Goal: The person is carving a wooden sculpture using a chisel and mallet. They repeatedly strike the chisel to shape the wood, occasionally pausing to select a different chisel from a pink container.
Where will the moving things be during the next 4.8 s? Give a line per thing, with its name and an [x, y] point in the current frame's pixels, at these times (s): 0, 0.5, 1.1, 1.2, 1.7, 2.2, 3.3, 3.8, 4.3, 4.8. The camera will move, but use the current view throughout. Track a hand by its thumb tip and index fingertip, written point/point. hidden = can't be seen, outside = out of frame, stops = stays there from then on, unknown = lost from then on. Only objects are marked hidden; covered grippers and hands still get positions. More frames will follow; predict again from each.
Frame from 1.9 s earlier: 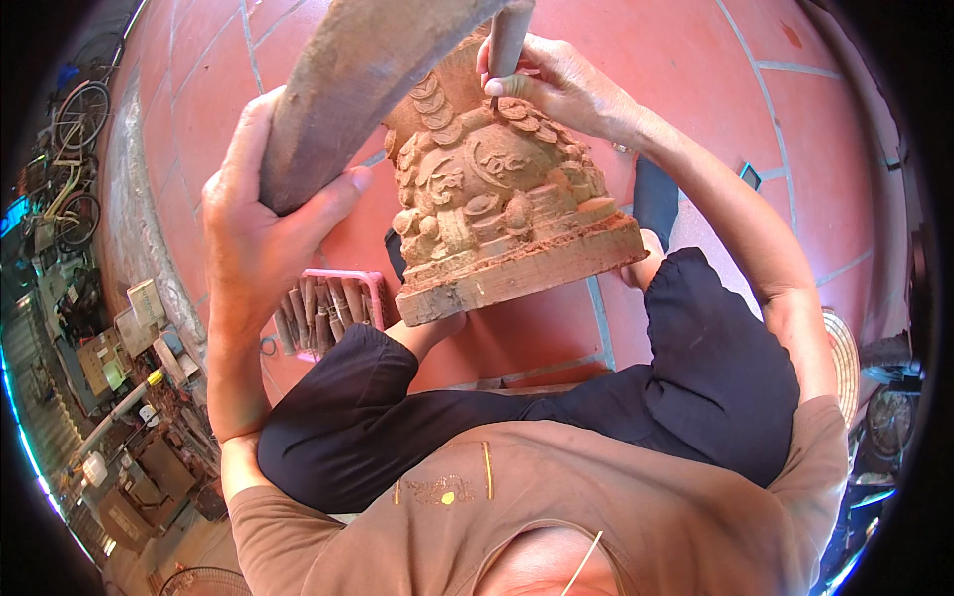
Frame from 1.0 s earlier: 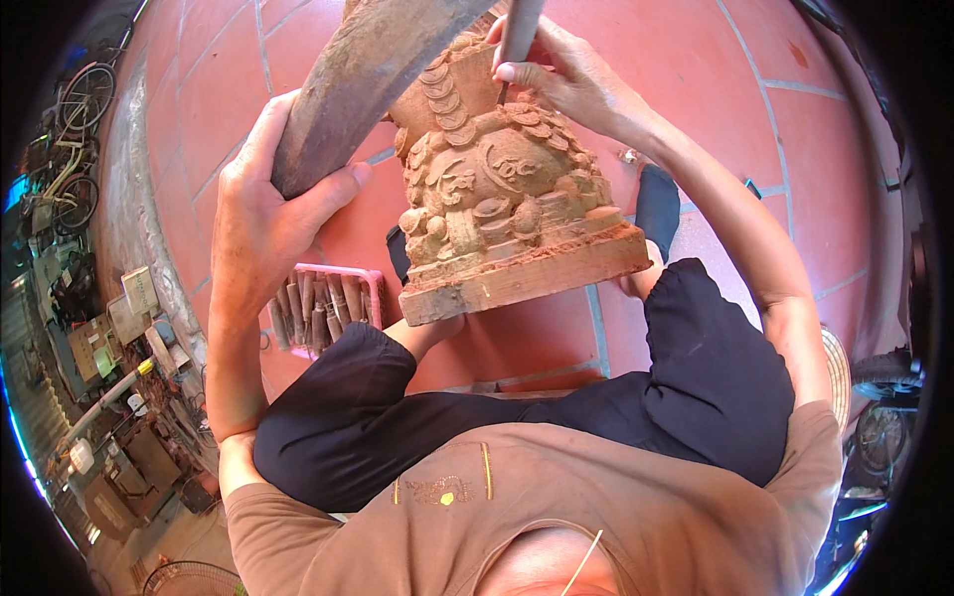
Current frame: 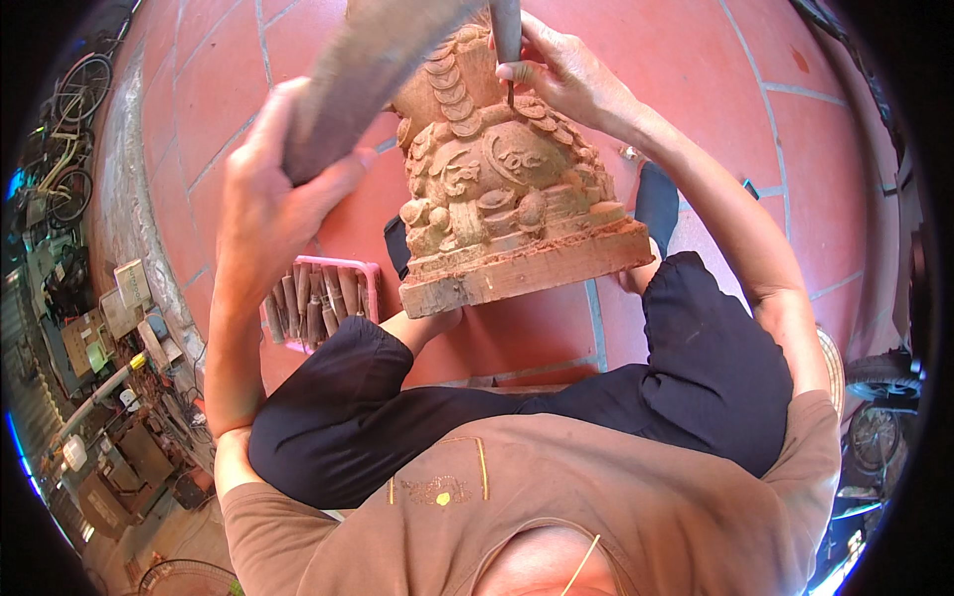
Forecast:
flat wooden mallet: [376, 48] [391, 41] [373, 51] [370, 52] [388, 57] [405, 65] [464, 75] [448, 62] [480, 66] [428, 53]
wooden-handled chisel: [507, 39] [506, 42] [526, 50] [524, 55] [514, 61] [556, 61] [532, 88] [531, 80] [546, 64] [561, 49]
left hand: [358, 161]/[329, 92] [359, 144]/[338, 81] [366, 153]/[330, 70] [373, 157]/[334, 71] [384, 164]/[345, 77] [374, 165]/[348, 78] [394, 187]/[370, 97] [392, 172]/[369, 84] [404, 171]/[386, 90] [379, 168]/[352, 86]
right hand: [500, 70]/[492, 35] [497, 76]/[503, 49] [511, 90]/[512, 54] [510, 92]/[514, 57] [505, 101]/[512, 67] [530, 96]/[532, 68] [518, 101]/[516, 68] [514, 103]/[518, 76] [518, 99]/[526, 73] [545, 75]/[533, 45]

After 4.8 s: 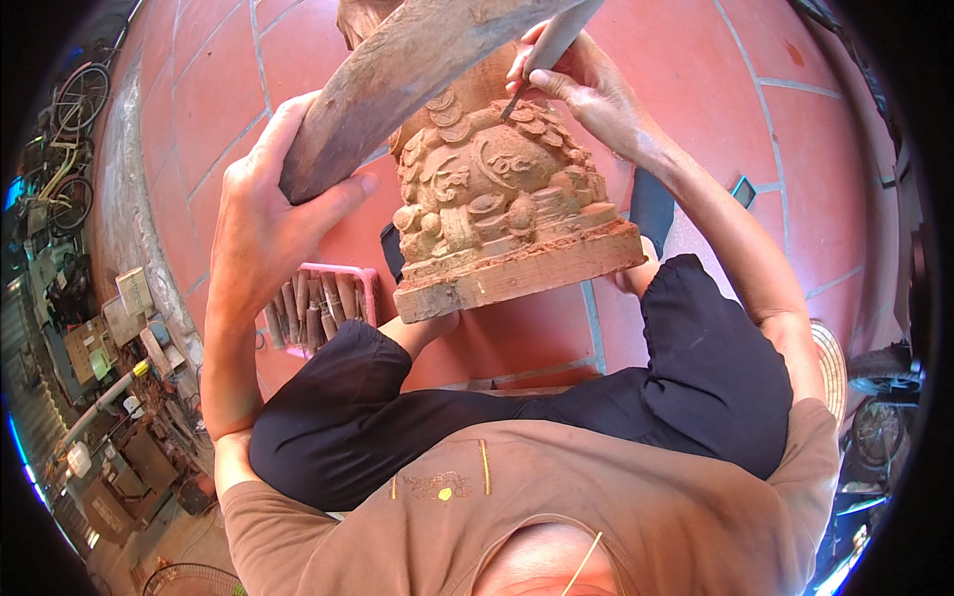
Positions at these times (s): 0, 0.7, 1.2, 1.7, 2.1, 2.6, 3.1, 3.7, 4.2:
flat wooden mallet: [410, 63] [420, 67] [418, 70] [364, 56] [391, 58] [421, 66] [386, 66] [409, 65] [437, 68]
wooden-handled chisel: [547, 51] [507, 74] [516, 73] [527, 54] [512, 69] [511, 76] [557, 63] [527, 71] [523, 79]
left hand: [365, 178]/[337, 98] [364, 180]/[335, 103] [348, 171]/[326, 92] [348, 163]/[312, 78] [366, 173]/[329, 83] [363, 173]/[333, 92] [358, 175]/[329, 91] [377, 184]/[348, 92] [378, 178]/[349, 90]
right hand: [532, 78]/[519, 48] [503, 94]/[498, 51] [512, 90]/[500, 61] [523, 89]/[510, 63] [519, 99]/[504, 67] [510, 98]/[504, 66] [536, 99]/[536, 69] [511, 110]/[516, 76] [507, 116]/[511, 79]

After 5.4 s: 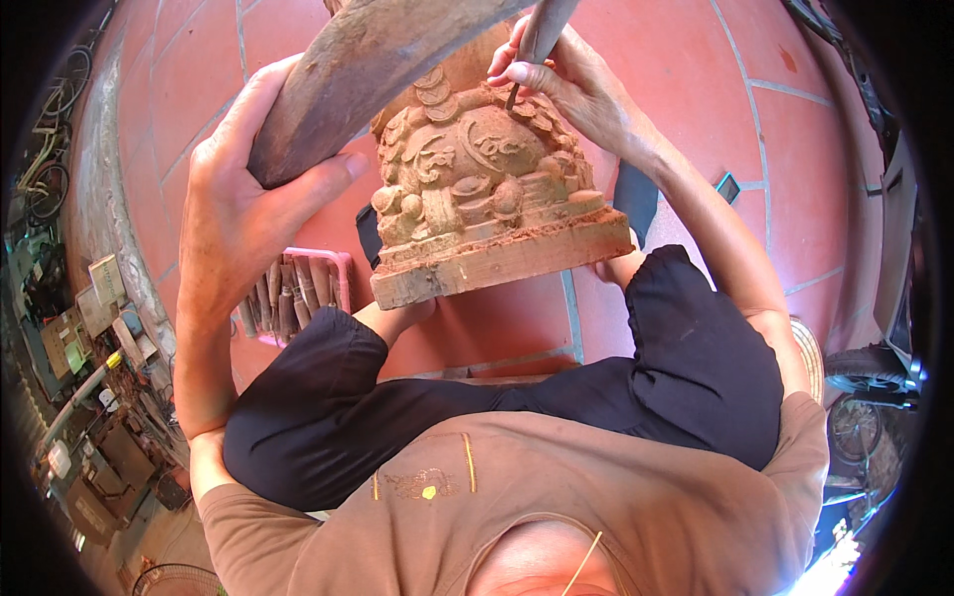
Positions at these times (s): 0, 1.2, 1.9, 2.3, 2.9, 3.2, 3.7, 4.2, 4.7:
flat wooden mallet: [373, 52] [379, 45] [414, 44] [403, 43] [396, 31] [430, 44] [421, 40] [422, 44] [429, 41]
wooden-handled chisel: [538, 39] [503, 49] [491, 63] [503, 57] [526, 59] [515, 64] [536, 62] [560, 59] [556, 62]
left hand: [350, 158]/[321, 61] [340, 160]/[313, 78] [348, 194]/[319, 114] [351, 178]/[317, 101] [353, 181]/[314, 84] [358, 187]/[333, 92] [358, 184]/[334, 95] [362, 190]/[334, 95] [375, 194]/[345, 92]
right hand: [511, 72]/[509, 46] [492, 96]/[479, 46] [483, 96]/[476, 56] [494, 92]/[489, 66] [513, 100]/[511, 83] [506, 100]/[505, 86] [518, 101]/[514, 88] [535, 107]/[529, 85] [530, 105]/[526, 82]

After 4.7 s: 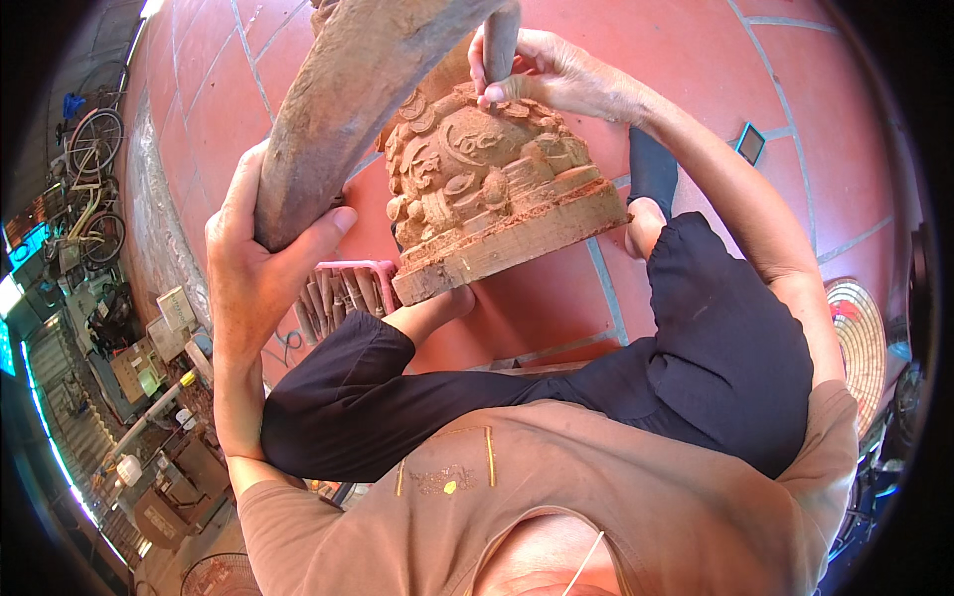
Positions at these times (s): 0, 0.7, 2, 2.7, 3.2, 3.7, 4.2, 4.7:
flat wooden mallet: [350, 82] [351, 78] [424, 70] [356, 73] [366, 68] [420, 5] outside outside
wooden-handled chisel: [499, 52] [486, 59] [495, 81] [537, 26] [548, 38] [544, 32] [529, 33] [527, 30]
left hand: [340, 210]/[301, 140] [343, 199]/[301, 129] [356, 189]/[321, 117] [335, 206]/[303, 145] [346, 201]/[316, 140] [403, 107]/[375, 15] [457, 53]/outside outside
right hand: [486, 98]/[478, 78] [480, 104]/[476, 88] [491, 103]/[485, 90] [517, 51]/[510, 35] [518, 70]/[523, 57] [521, 73]/[522, 56] [511, 69]/[508, 53] [505, 74]/[506, 61]

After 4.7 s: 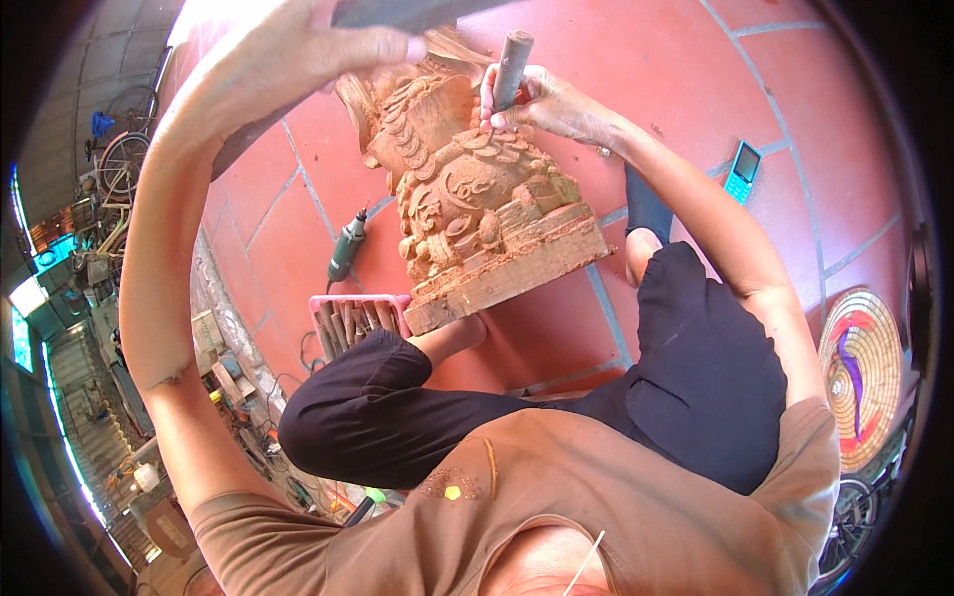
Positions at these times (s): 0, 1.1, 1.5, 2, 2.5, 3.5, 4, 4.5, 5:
flat wooden mallet: [380, 15] [329, 57] [334, 110] [336, 115] [362, 95] [352, 93] [310, 107] [369, 92] [379, 92]
wooden-handled chisel: [507, 80] [486, 94] [517, 75] [516, 80] [511, 85] [524, 87] [510, 91] [504, 94] [525, 81]
left hand: [425, 62]/outside [345, 100]/[316, 38] [348, 158]/[326, 96] [348, 170]/[326, 104] [370, 152]/[340, 65] [349, 159]/[322, 83] [315, 167]/[272, 89] [368, 167]/[337, 73] [355, 171]/[327, 96]
right hand: [491, 123]/[490, 112] [482, 132]/[475, 120] [492, 101]/[491, 91] [492, 110]/[487, 102] [488, 125]/[486, 109] [496, 113]/[497, 100] [486, 127]/[485, 108] [481, 131]/[481, 112] [498, 108]/[499, 94]

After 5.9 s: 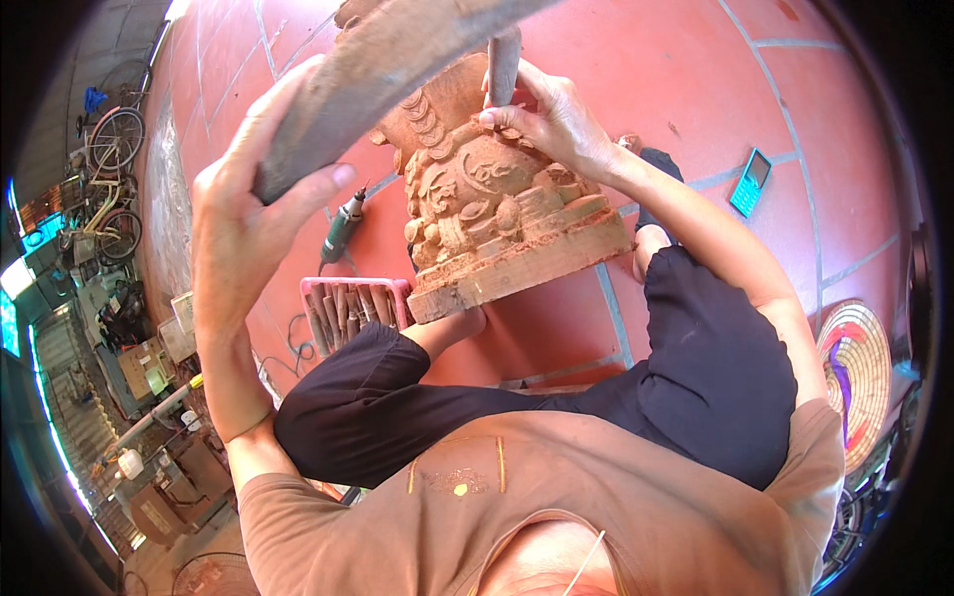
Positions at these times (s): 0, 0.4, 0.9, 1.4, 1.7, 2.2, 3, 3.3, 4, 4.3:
flat wooden mallet: [380, 63] [396, 80] [383, 78] [390, 75] [395, 58] [410, 43] [414, 42] [430, 37] [390, 46] [384, 55]
wooden-handled chisel: [502, 72] [530, 66] [553, 62] [541, 60] [522, 56] [511, 62] [526, 63] [529, 63] [576, 57] [561, 54]
left hand: [341, 169]/[308, 74] [357, 193]/[324, 107] [361, 188]/[335, 111] [370, 184]/[341, 104] [393, 155]/[355, 65] [400, 134]/[362, 43] [417, 133]/[378, 31] [409, 131]/[381, 36] [382, 142]/[349, 58] [377, 157]/[344, 74]
right hand: [485, 113]/[484, 71] [505, 104]/[506, 82] [530, 88]/[532, 63] [522, 88]/[519, 65] [510, 90]/[507, 63] [508, 96]/[503, 73] [518, 96]/[506, 77] [520, 98]/[508, 78] [553, 80]/[547, 68] [538, 72]/[536, 67]

